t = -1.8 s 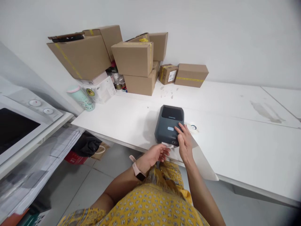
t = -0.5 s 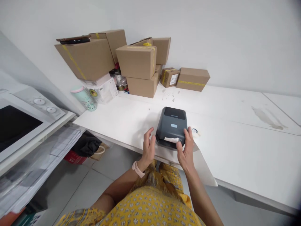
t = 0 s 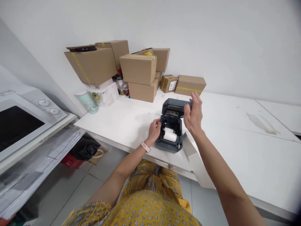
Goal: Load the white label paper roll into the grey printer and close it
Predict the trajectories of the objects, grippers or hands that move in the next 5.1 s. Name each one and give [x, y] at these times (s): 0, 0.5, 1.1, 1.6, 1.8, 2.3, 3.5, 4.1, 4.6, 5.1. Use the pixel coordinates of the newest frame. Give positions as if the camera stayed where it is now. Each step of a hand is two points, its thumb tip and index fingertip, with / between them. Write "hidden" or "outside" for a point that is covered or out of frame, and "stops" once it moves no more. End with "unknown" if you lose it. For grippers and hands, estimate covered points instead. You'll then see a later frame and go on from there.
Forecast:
small white paper roll: [169, 133] [169, 133] [169, 133] [171, 129] [173, 130] [201, 118] [194, 122] stops
large white label paper roll: [192, 135] [192, 135] [192, 135] [192, 135] [192, 135] [192, 135] [195, 132] [169, 125] stops
right hand: [187, 106]/[192, 93] [181, 88]/[189, 79] [170, 113]/[171, 116] [164, 127]/[170, 129] [172, 132]/[171, 130] [197, 116]/[203, 116] [190, 135]/[186, 124] [172, 132]/[169, 124] [169, 133]/[168, 126] [176, 133]/[170, 126]

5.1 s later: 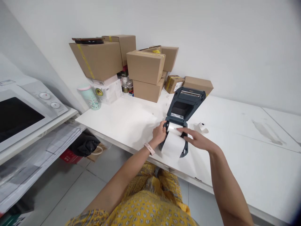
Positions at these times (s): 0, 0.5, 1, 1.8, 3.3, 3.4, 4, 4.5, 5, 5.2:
grey label printer: [177, 125] [177, 125] [177, 125] [177, 125] [177, 125] [177, 125] [177, 128] [177, 133] stops
left hand: [164, 128]/[166, 122] [164, 128]/[166, 122] [164, 128]/[166, 123] [165, 128]/[166, 123] [170, 139]/[164, 127] [170, 139]/[164, 127] [171, 144]/[166, 128] [171, 149]/[164, 130] [170, 139]/[168, 130] [172, 139]/[172, 136]
right hand: [182, 137]/[176, 129] [175, 145]/[169, 133] [173, 153]/[166, 144] [172, 160]/[165, 144] [188, 146]/[183, 133] [210, 108]/[212, 98] [200, 114]/[196, 108] [186, 145]/[184, 135] [186, 143]/[190, 136] [184, 143]/[180, 138]

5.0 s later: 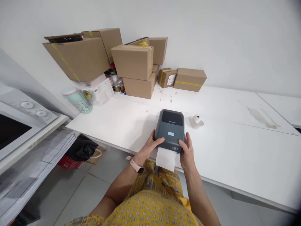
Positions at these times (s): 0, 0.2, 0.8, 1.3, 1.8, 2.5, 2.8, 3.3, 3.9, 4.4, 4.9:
grey label printer: [170, 130] [170, 130] [170, 129] [170, 130] [169, 129] [169, 129] [169, 129] [170, 130] [170, 130] [171, 127] [171, 121]
left hand: [163, 138]/[161, 128] [164, 137]/[165, 134] [166, 140]/[168, 137] [166, 141]/[166, 134] [169, 159]/[168, 161] [168, 157]/[165, 161] [159, 152]/[158, 150] [157, 143]/[154, 133] [158, 144]/[154, 133] [155, 123]/[157, 116] [158, 130]/[158, 126]
right hand: [180, 139]/[184, 131] [177, 140]/[174, 135] [175, 139]/[172, 135] [177, 138]/[183, 129] [178, 140]/[173, 130] [169, 139]/[168, 137] [174, 147]/[178, 135] unknown

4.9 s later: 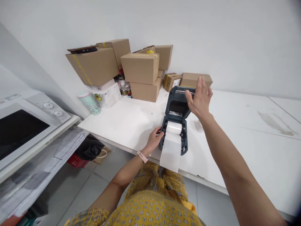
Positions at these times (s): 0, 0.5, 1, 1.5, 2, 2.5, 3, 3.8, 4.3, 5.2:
small white paper roll: [202, 122] [202, 122] [202, 122] [202, 122] [202, 122] [204, 123] [193, 126] [173, 132] [173, 137] [171, 134]
large white label paper roll: [174, 128] [173, 127] [174, 128] [210, 139] [204, 136] stops
right hand: [187, 92]/[199, 77] [173, 131]/[170, 120] [176, 135]/[170, 127] [206, 146]/[207, 133] [216, 139]/[216, 133] [202, 124]/[201, 122] unknown

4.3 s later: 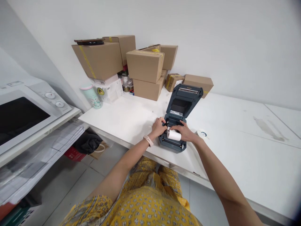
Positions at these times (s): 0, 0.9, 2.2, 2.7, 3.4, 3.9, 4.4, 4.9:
grey label printer: [175, 122] [175, 122] [175, 122] [175, 122] [175, 122] [175, 122] [175, 124] [174, 130]
left hand: [165, 127]/[165, 124] [165, 127]/[165, 124] [166, 127]/[165, 124] [166, 127]/[165, 123] [166, 127]/[165, 123] [170, 140]/[162, 126] [170, 147]/[160, 131] [171, 146]/[160, 131]
right hand: [174, 135]/[169, 132] [166, 136]/[168, 132] [162, 148]/[166, 136] [160, 148]/[163, 137] [161, 149]/[164, 138] [183, 135]/[183, 126] [207, 93]/[195, 94] [182, 143]/[180, 138]

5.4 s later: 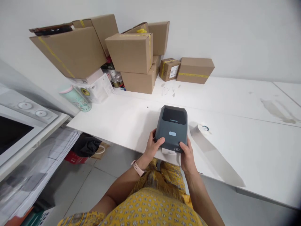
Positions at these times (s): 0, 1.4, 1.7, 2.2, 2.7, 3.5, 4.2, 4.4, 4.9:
grey label printer: [172, 129] [171, 129] [172, 130] [173, 123] [173, 119] stops
small white paper roll: [170, 129] [170, 129] [170, 129] [170, 129] [170, 129] [167, 126] [203, 114] [196, 116] [194, 118]
left hand: [164, 137]/[159, 128] [152, 141]/[153, 138] [158, 140]/[156, 129] [160, 118]/[158, 111] [163, 126]/[160, 117] [159, 126]/[155, 112] [159, 125]/[159, 115] stops
right hand: [181, 142]/[184, 131] [174, 140]/[171, 134] [192, 144]/[187, 131] [202, 95]/[208, 82] unknown

